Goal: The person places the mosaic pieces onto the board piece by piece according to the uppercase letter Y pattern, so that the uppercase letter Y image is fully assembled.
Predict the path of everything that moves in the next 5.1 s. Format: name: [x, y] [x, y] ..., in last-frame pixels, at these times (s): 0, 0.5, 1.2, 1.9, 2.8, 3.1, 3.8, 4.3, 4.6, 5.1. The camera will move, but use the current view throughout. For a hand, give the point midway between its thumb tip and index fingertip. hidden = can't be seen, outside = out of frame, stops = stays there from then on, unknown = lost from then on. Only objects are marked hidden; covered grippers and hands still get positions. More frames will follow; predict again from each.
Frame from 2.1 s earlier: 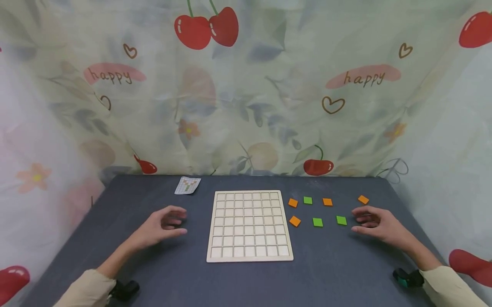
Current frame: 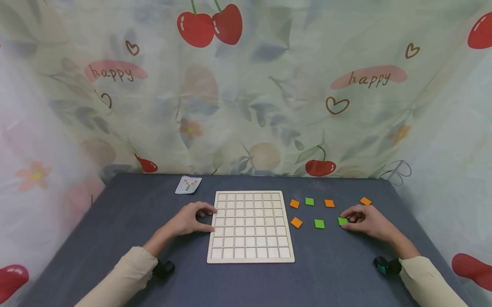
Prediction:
green square mosaic tile: [343, 221] [342, 221] [333, 224] [310, 229] [284, 231] [274, 235] [257, 237] [251, 240] stops
right hand: [338, 219] [338, 219] [329, 223] [306, 228] [282, 231] [272, 233] [256, 236] [250, 239] stops

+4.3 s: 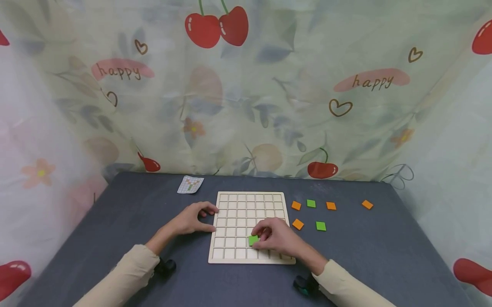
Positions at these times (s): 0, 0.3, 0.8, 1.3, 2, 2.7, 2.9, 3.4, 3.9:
right hand: [252, 239] [251, 240] [250, 240] [252, 239] [272, 235] [304, 228] [312, 225] [320, 221] [317, 221]

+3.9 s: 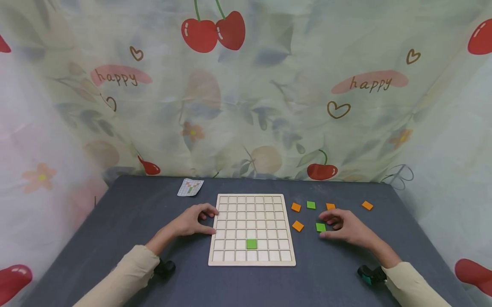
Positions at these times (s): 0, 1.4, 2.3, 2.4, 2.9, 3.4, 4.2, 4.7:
green square mosaic tile: [321, 227] [320, 226] [314, 226] [312, 227] [299, 231] [286, 232] [269, 234] [261, 234]
right hand: [317, 223] [316, 225] [310, 225] [308, 225] [296, 228] [284, 230] [268, 231] [260, 231]

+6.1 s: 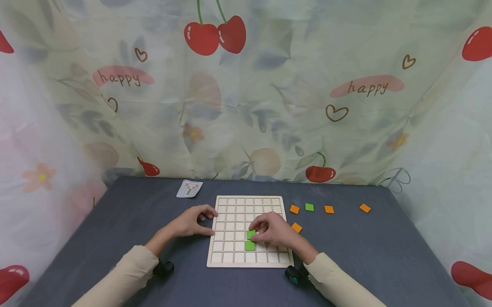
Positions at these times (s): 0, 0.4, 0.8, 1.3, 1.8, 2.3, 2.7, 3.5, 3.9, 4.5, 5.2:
right hand: [249, 232] [248, 233] [248, 233] [251, 232] [266, 230] [287, 227] [301, 220] [308, 207] [309, 204] [305, 204] [304, 205]

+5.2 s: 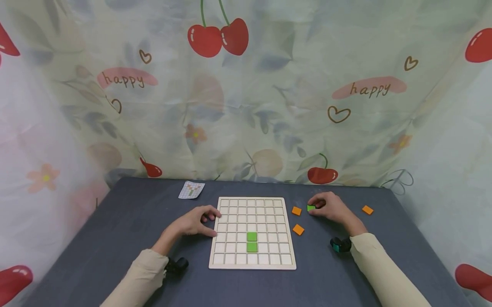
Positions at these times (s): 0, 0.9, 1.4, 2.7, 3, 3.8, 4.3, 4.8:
green square mosaic tile: [311, 208] [311, 206] [313, 213] [296, 223] [287, 225] [265, 227] [257, 227] [252, 226]
right hand: [306, 206] [306, 205] [309, 212] [294, 222] [286, 224] [265, 225] [257, 224] [252, 223]

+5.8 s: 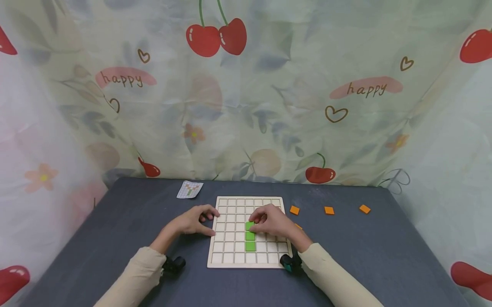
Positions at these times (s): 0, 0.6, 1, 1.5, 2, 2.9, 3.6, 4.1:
right hand: [249, 223] [251, 223] [261, 219] [278, 217] [294, 220] [300, 225] [293, 226] [293, 227]

